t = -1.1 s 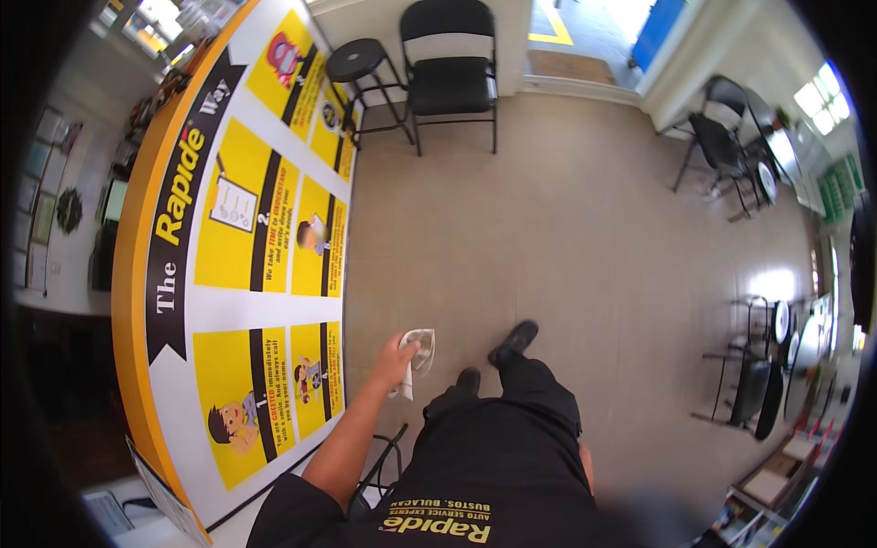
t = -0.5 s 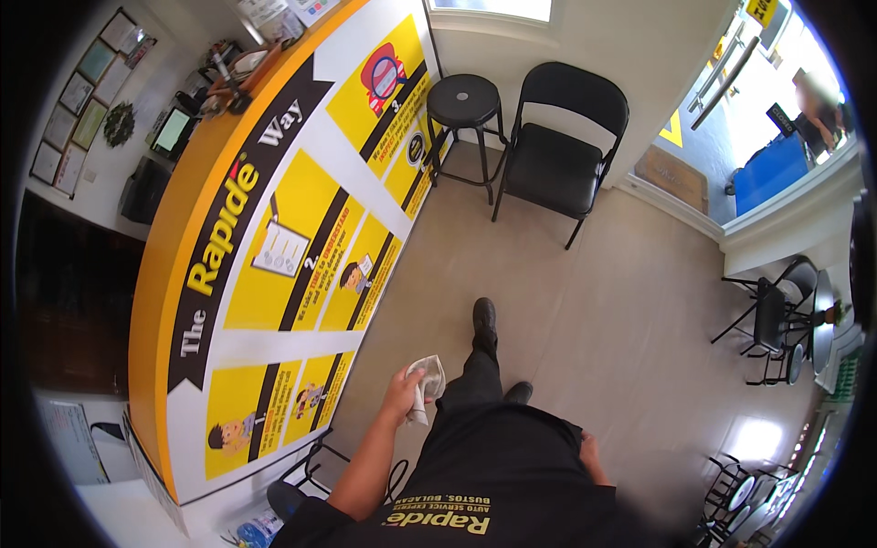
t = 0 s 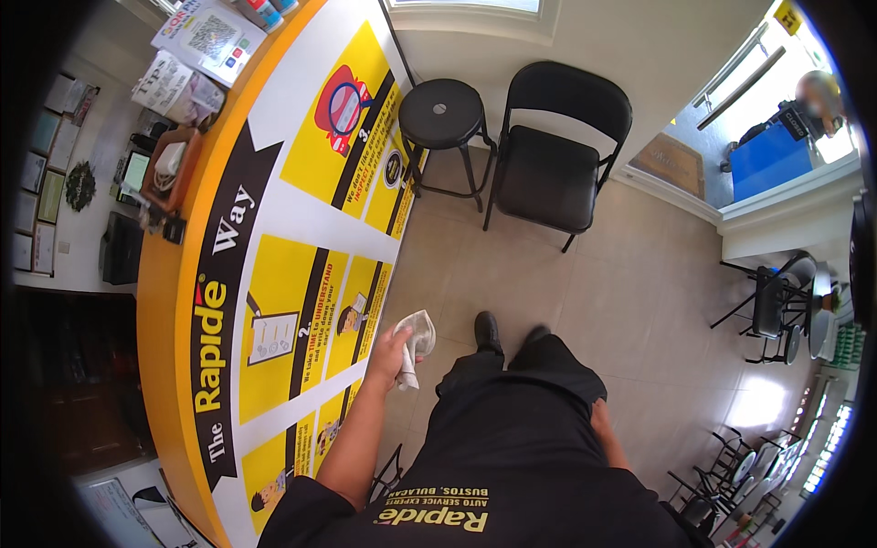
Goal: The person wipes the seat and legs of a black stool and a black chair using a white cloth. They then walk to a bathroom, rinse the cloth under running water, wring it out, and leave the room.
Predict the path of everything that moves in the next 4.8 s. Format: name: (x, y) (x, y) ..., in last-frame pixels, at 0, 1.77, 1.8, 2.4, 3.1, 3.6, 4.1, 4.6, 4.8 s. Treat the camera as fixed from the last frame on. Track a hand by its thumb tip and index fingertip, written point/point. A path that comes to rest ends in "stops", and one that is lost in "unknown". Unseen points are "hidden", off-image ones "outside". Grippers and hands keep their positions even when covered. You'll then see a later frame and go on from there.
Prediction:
white cloth: (415, 340) (451, 117) (454, 125) (430, 102) (457, 118) (421, 112) (474, 119) (450, 102) (463, 132)
left hand: (409, 327)/(416, 324) (435, 109)/(457, 110) (431, 113)/(450, 116) (397, 132)/(397, 131) (391, 136)/(397, 131) (392, 134)/(395, 135) (396, 129)/(394, 131) (401, 122)/(390, 123) (401, 123)/(391, 123)
right hand: (586, 405)/(586, 400) (448, 122)/(457, 123) (454, 119)/(460, 121) (416, 109)/(423, 92) (458, 117)/(459, 121) (410, 130)/(403, 113) (470, 115)/(469, 117) (458, 117)/(445, 103) (459, 152)/(448, 132)

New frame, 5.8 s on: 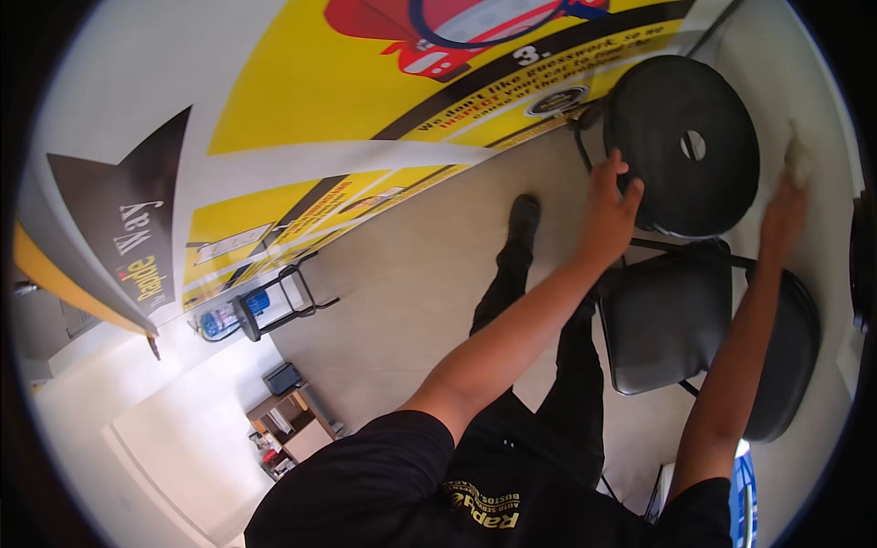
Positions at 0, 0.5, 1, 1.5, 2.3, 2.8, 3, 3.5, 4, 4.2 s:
white cloth: (796, 158) (715, 91) (623, 130) (701, 231) (629, 204) (646, 225) (649, 220) (649, 193) (629, 204) (623, 203)
black round stool: (681, 147) (681, 147) (681, 147) (681, 147) (681, 147) (681, 147) (681, 147) (668, 103) (662, 132) (666, 132)
left hand: (642, 191)/(615, 153) (623, 186)/(596, 137) (541, 144)/(532, 124) (598, 159)/(579, 105) (609, 175)/(594, 109) (570, 188)/(581, 178) (578, 189)/(592, 177) (586, 176)/(603, 170) (587, 183)/(605, 177) (588, 183)/(606, 176)
right hand: (779, 174)/(785, 169) (690, 79)/(699, 61) (590, 178)/(585, 156) (701, 262)/(704, 244) (581, 227)/(634, 220) (622, 217)/(665, 233) (628, 215)/(657, 221) (638, 184)/(652, 200) (622, 195)/(634, 207) (616, 198)/(627, 209)

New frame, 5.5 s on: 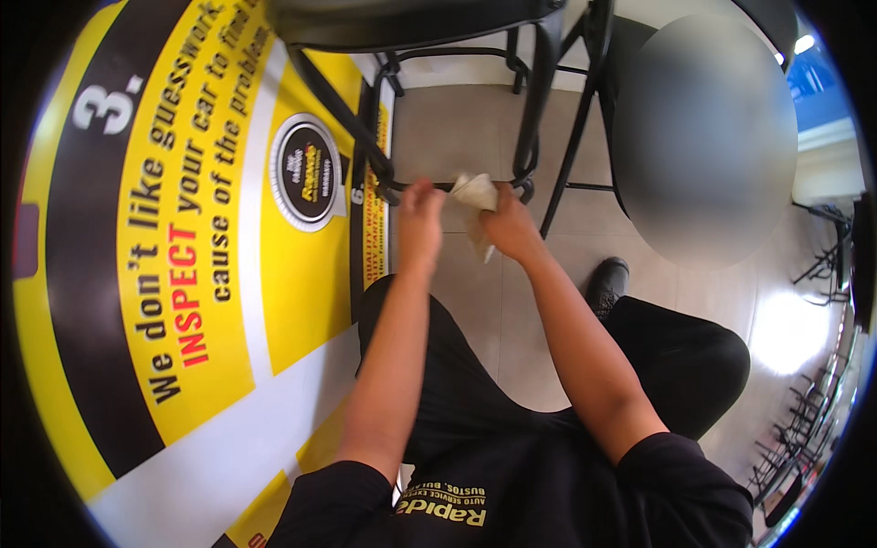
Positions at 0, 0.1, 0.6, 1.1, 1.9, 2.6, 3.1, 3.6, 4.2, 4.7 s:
white cloth: (476, 203) (471, 190) (507, 204) (466, 193) (410, 178) (491, 194) (432, 189) (422, 214) (403, 189) (399, 190)
black round stool: (425, 27) (425, 27) (425, 27) (468, 32) (527, 77) (439, 54) (445, 25) (506, 27) (515, 16) (495, 25)
left hand: (441, 189)/(432, 179) (463, 203)/(458, 198) (486, 181)/(492, 181) (437, 173)/(442, 171) (443, 186)/(419, 180) (497, 185)/(485, 173) (468, 191)/(451, 182) (421, 222)/(422, 208) (405, 182)/(404, 188) (409, 193)/(406, 202)
right hand: (480, 218)/(492, 187) (478, 230)/(485, 200) (512, 156)/(531, 126) (499, 106)/(503, 111) (498, 108)/(504, 114) (501, 106)/(507, 114) (501, 107)/(507, 111) (538, 107)/(543, 112) (554, 130)/(574, 114) (335, 138)/(353, 121)

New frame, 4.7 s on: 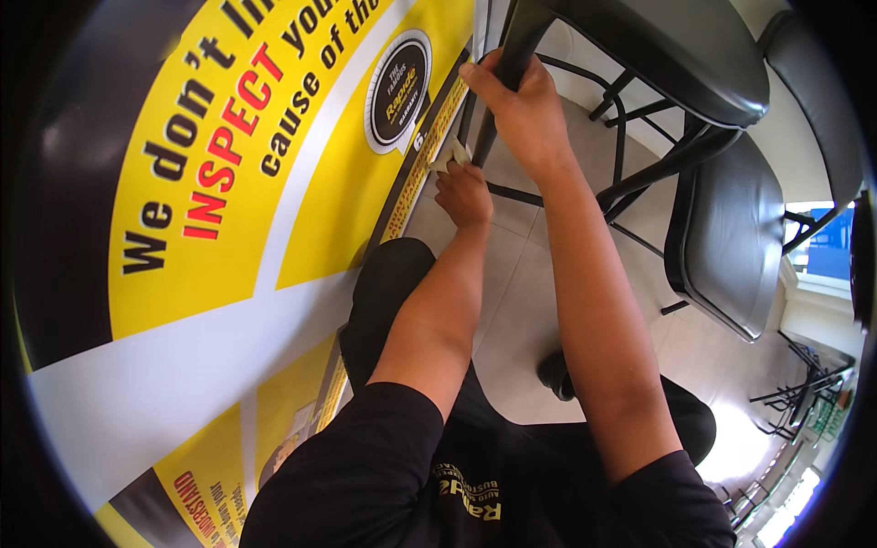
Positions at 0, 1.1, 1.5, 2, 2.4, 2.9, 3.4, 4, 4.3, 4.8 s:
white cloth: (459, 155) hidden hidden hidden (378, 443) (522, 545) (623, 524) (635, 507) (640, 500) (646, 467)
black round stool: (644, 62) (614, 16) (594, 9) (577, 131) (585, 232) (620, 361) (687, 392) (709, 455) (721, 432) (731, 401)
left hand: (468, 162)/(459, 169) outside outside (284, 169)/(337, 88) (332, 514)/(368, 351) outside/(581, 513) (647, 546)/(656, 518) (675, 513)/(658, 489) (674, 516)/(656, 473) (674, 498)/(688, 430)
right hand: (465, 70)/(483, 66) (686, 103)/(692, 85) (672, 109)/(685, 96) (696, 318)/(710, 277) (695, 405)/(704, 375) (727, 397)/(731, 377) (718, 413)/(743, 391) (635, 531)/(678, 479) (660, 515)/(690, 449) (692, 469)/(685, 444)

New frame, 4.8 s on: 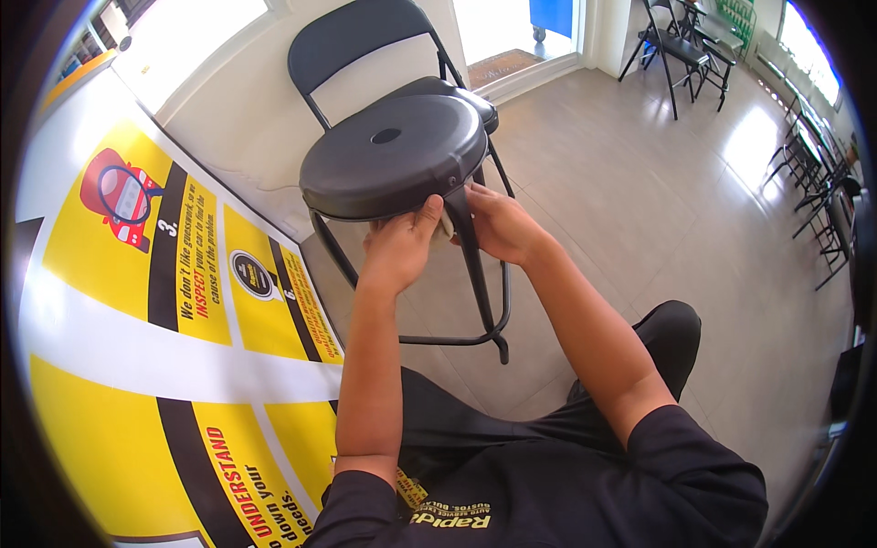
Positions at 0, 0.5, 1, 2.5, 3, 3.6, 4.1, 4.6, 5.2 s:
white cloth: (444, 226) (466, 175) (473, 241) (485, 225) (499, 281) (515, 302) (459, 304) (457, 327) (500, 309)
black round stool: (397, 164) (398, 166) (392, 175) (368, 209) (373, 217) (385, 216) (407, 226) (409, 232) (428, 232)
left hand: (434, 199)/(427, 194) (444, 180)/(432, 189) (445, 187)/(442, 213) (491, 262)/(486, 275) (490, 255)/(488, 269) (497, 249)/(496, 265) (499, 271)/(488, 262) (463, 331)/(452, 326) (513, 327)/(495, 323)
right hand: (471, 184)/(445, 194) (472, 180)/(485, 159) (461, 252)/(479, 234) (490, 237)/(497, 233) (499, 296)/(510, 288) (498, 328)/(516, 310) (474, 336)/(479, 326) (493, 338)/(485, 325) (475, 276)/(470, 275)

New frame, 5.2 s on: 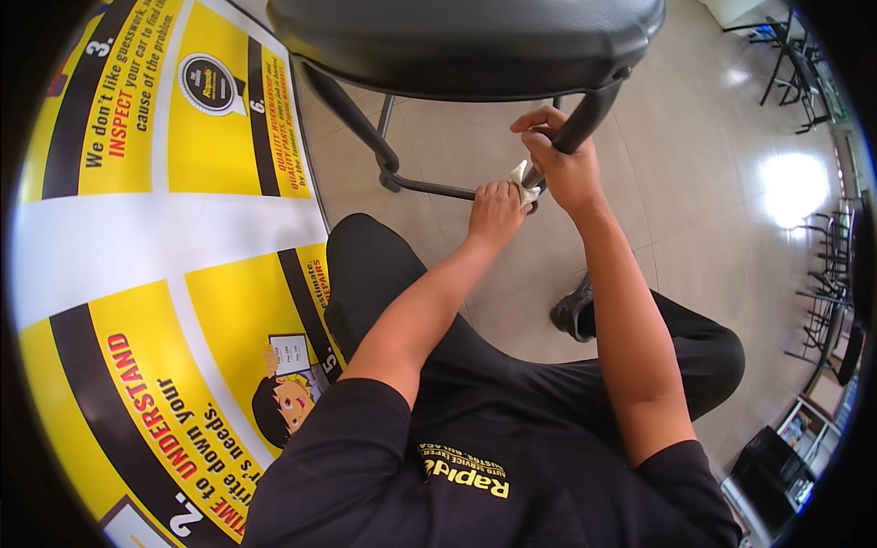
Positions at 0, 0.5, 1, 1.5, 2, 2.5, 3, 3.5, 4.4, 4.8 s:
white cloth: (523, 182) (483, 182) (418, 188) (427, 212) (437, 187) (524, 216) (506, 257) (475, 132) (500, 213) (510, 225)
black round stool: (466, 55) (454, 55) (456, 53) (495, 49) (522, 27) (623, 41) (649, 68) (654, 78) (669, 109) (674, 106)
left hand: (531, 210)/(511, 196) (460, 194)/(461, 183) (388, 193)/(394, 175) (425, 209)/(412, 207) (394, 176)/(408, 166) (498, 209)/(497, 216) (484, 225)/(500, 231) (464, 105)/(456, 114) (515, 221)/(506, 227) (520, 239)/(508, 227)
right hand: (527, 137)/(518, 132) (529, 136)/(518, 136) (533, 138)/(521, 136) (542, 141)/(531, 140) (557, 138)/(546, 135) (666, 123)/(664, 131) (690, 153)/(705, 145) (599, 159)/(580, 153) (601, 146)/(585, 158) (602, 144)/(585, 157)

